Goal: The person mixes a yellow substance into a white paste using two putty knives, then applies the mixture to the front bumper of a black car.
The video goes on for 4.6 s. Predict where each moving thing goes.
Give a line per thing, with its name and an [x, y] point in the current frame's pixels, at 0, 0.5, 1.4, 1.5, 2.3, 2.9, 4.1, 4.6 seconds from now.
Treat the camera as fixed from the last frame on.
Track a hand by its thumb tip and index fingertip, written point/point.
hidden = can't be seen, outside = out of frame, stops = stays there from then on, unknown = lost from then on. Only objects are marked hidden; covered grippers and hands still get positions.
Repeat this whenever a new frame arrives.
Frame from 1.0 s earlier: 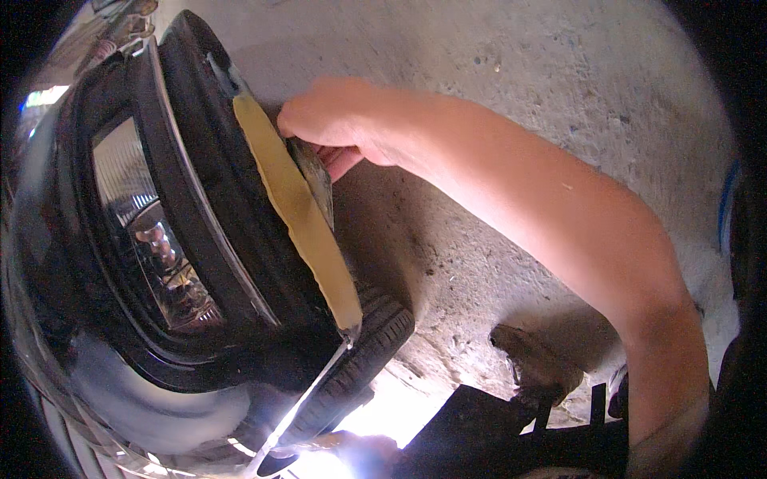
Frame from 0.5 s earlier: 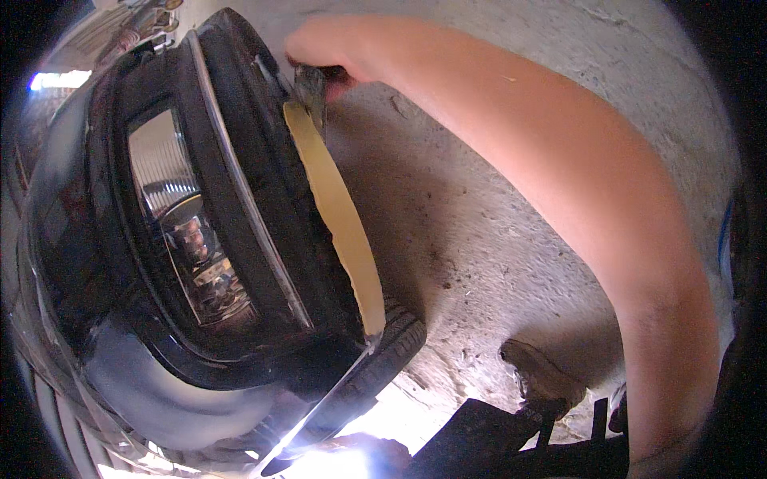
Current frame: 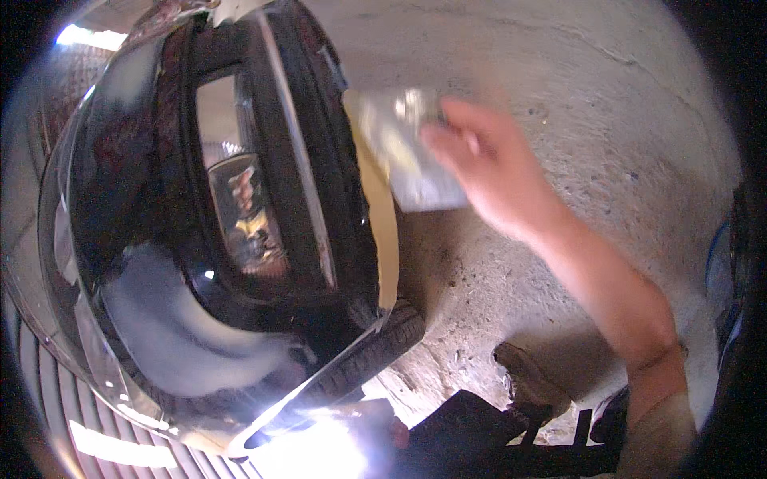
flat rectangular metal spreader: [407, 150] [364, 407] [388, 102] [381, 96] [371, 140] [392, 194] [419, 293] [388, 344]
wide putty knife with yellow filler: [333, 416] [363, 400] [372, 419] [372, 419] [371, 421] [366, 421] [361, 428] [380, 404]
left hand: [366, 421]/[396, 412] [372, 426]/[401, 407] [368, 442]/[400, 424] [366, 442]/[399, 425] [366, 438]/[392, 425] [364, 438]/[383, 410] [365, 446]/[381, 415] [371, 431]/[408, 425]
right hand: [421, 135]/[414, 137] [433, 406]/[372, 408] [417, 108]/[399, 95] [410, 99]/[389, 87] [412, 156]/[368, 140] [426, 225]/[378, 204] [422, 327]/[389, 315] [425, 355]/[397, 342]

